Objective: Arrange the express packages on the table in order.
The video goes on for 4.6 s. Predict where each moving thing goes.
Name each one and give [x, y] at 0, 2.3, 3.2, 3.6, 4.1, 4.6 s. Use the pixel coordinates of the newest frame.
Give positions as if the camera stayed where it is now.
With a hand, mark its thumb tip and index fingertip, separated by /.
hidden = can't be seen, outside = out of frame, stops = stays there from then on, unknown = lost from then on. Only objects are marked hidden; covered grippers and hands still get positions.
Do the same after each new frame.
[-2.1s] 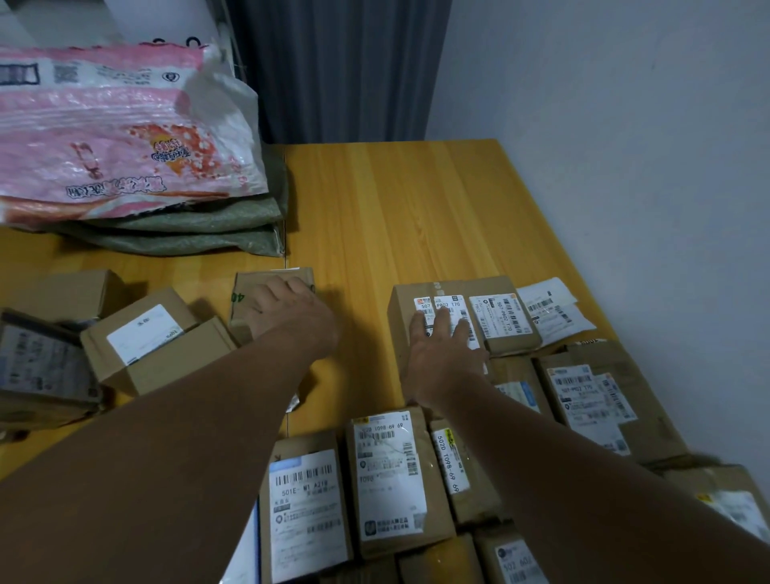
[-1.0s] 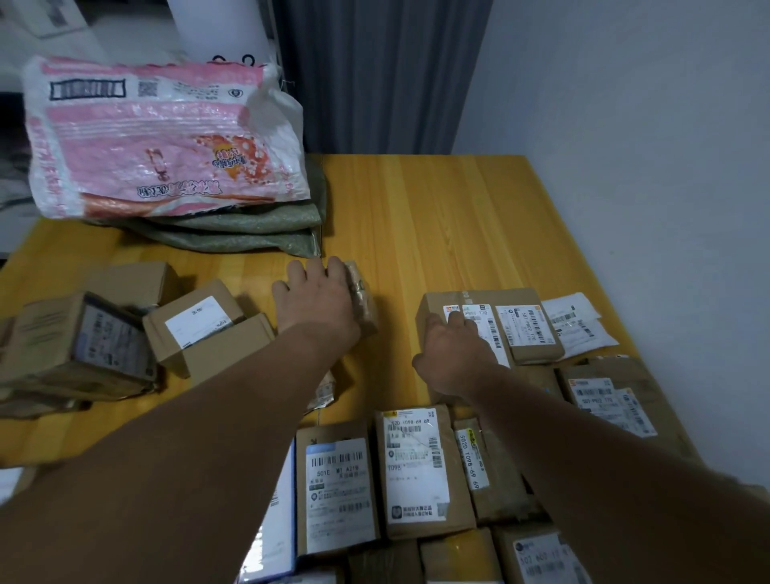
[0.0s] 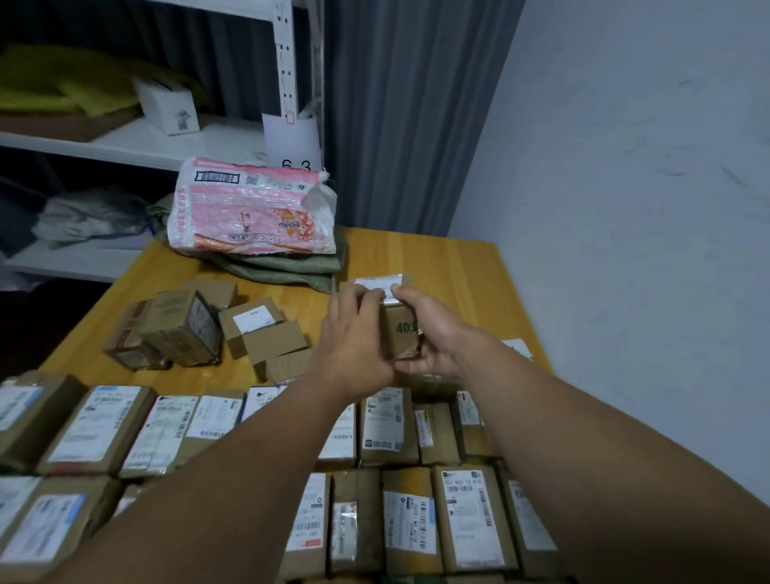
small cardboard box with green-printed tape: [391, 319] [388, 355] [371, 349] stops
narrow crumpled taped box with white label: [289, 366] [289, 366] [312, 363] [326, 340] [333, 353] [333, 354]
left hand: [393, 353]/[381, 287] [366, 369]/[357, 366] [311, 370]/[303, 349] [326, 337]/[314, 338] [326, 347]/[319, 353] [320, 369]/[322, 372]
right hand: [393, 290]/[383, 316] [423, 375]/[419, 368] [376, 372]/[373, 370] [378, 377]/[376, 375] stops

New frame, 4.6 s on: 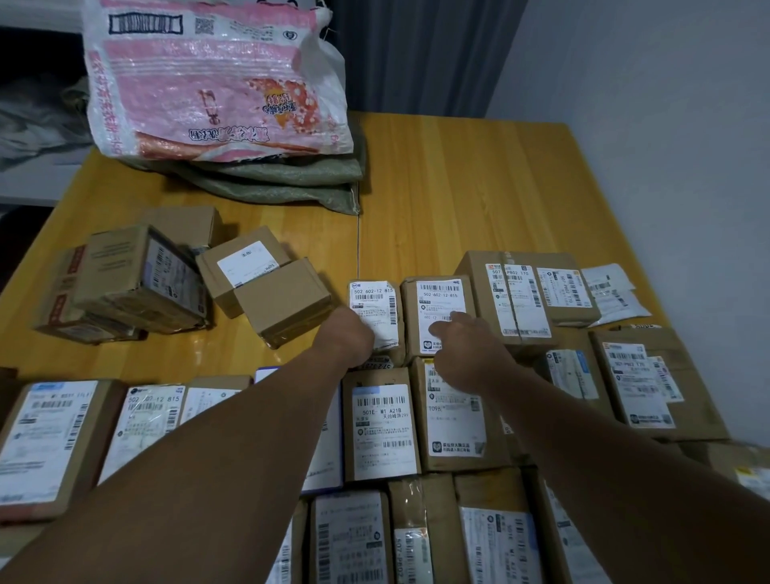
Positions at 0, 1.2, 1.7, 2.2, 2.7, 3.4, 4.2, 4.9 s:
small cardboard box with label marked 2: [285, 301] [286, 301] [294, 300] [287, 298] [294, 332] [269, 314] [303, 319] [307, 322]
left hand: [354, 331]/[357, 332] [248, 314]/[243, 302] [282, 346]/[243, 278] [286, 318]/[272, 315] [282, 319]/[265, 307] [251, 259]/[233, 263] [301, 314]/[303, 311] [296, 315]/[292, 315]
right hand: [446, 349]/[438, 339] [315, 310]/[321, 292] [321, 277]/[326, 248] [338, 273]/[328, 246] [334, 312]/[306, 240] [279, 353]/[297, 275] [371, 329]/[361, 331] [368, 330]/[362, 329]

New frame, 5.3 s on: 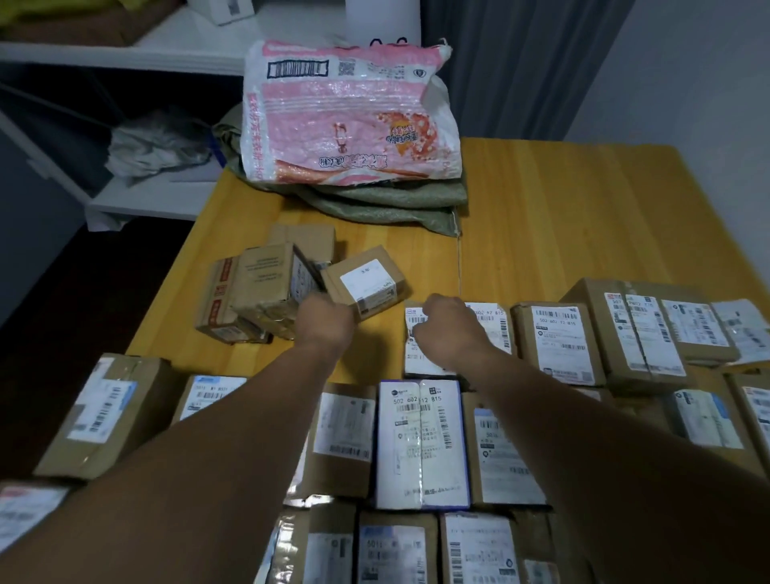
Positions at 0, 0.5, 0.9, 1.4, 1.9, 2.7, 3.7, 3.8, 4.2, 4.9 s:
larger worn cardboard box with blue-marked label: [274, 287] [274, 279] [277, 278] [276, 272] [327, 316] [425, 277] [371, 296] [367, 303] [357, 324] [356, 329]
small cardboard box with white sticker and yellow-marked label: [366, 283] [366, 283] [366, 283] [366, 283] [364, 281] [362, 278] [300, 320] stops
left hand: [346, 305]/[345, 299] [296, 292]/[237, 263] [267, 266]/[225, 257] [189, 230]/[218, 235] [285, 254]/[287, 270] [363, 309]/[352, 276] [310, 319]/[257, 306] [307, 321]/[254, 307] [298, 327]/[250, 314] [269, 332]/[271, 332]
right hand: [424, 326]/[426, 320] [341, 328]/[356, 309] [341, 322]/[350, 309] [307, 301]/[336, 282] [281, 344]/[346, 288] [396, 274]/[461, 251] [335, 288]/[410, 265] [329, 296]/[406, 274] [324, 336]/[388, 310] [342, 366]/[358, 342]

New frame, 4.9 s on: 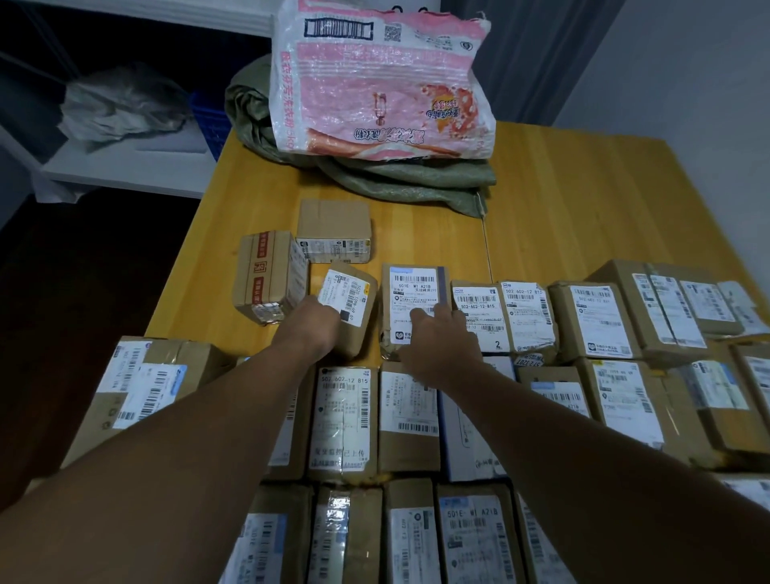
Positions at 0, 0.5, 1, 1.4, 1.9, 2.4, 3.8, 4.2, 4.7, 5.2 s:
cardboard box with red-printed tape: [271, 275] [271, 275] [271, 275] [271, 275] [271, 275] [271, 275] [249, 265] [247, 288] [273, 312] [288, 313]
left hand: [321, 313]/[317, 313] [325, 317]/[321, 320] [326, 324]/[321, 318] [301, 316]/[298, 317] [214, 363]/[198, 346] [155, 320]/[157, 304] [251, 287]/[231, 274] [225, 300]/[224, 292] [255, 308]/[256, 307] [268, 318]/[267, 299]
right hand: [407, 345]/[417, 321] [411, 345]/[419, 324] [413, 348]/[424, 319] [407, 336]/[420, 297] [368, 387]/[382, 327] [292, 362]/[311, 327] [279, 302]/[272, 295] [273, 312]/[273, 306] [317, 315]/[306, 314] [335, 318]/[328, 318]

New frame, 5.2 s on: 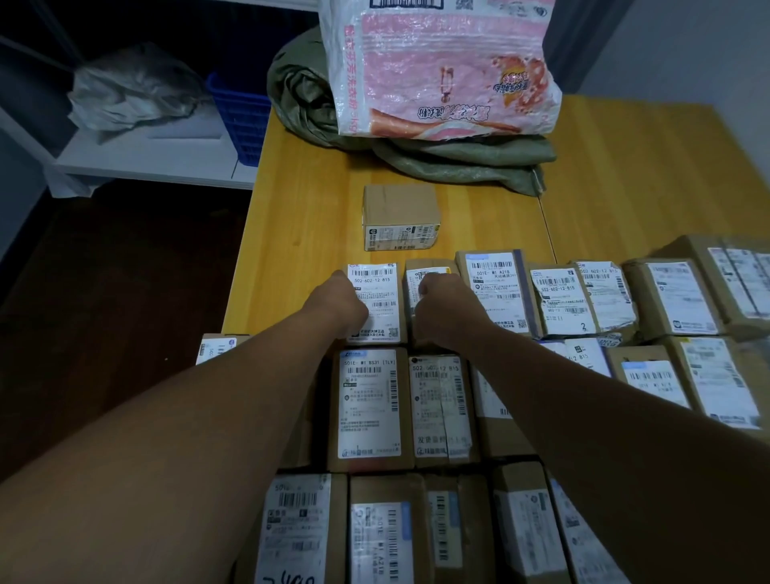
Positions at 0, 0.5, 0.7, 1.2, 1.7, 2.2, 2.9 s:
plain cardboard box with label on narrow side: [401, 217] [401, 217] [402, 215] [386, 215] [312, 264] [320, 288] [314, 298]
left hand: [355, 308]/[348, 289] [365, 239]/[350, 228] [368, 228]/[359, 219] [357, 226]/[346, 205] [296, 268]/[284, 276] [293, 288]/[287, 282] [291, 302]/[279, 302]
right hand: [430, 305]/[422, 306] [432, 242]/[434, 233] [433, 233]/[444, 224] [429, 223]/[420, 205] [334, 240]/[316, 218] [337, 262]/[320, 262] [336, 272]/[321, 272]

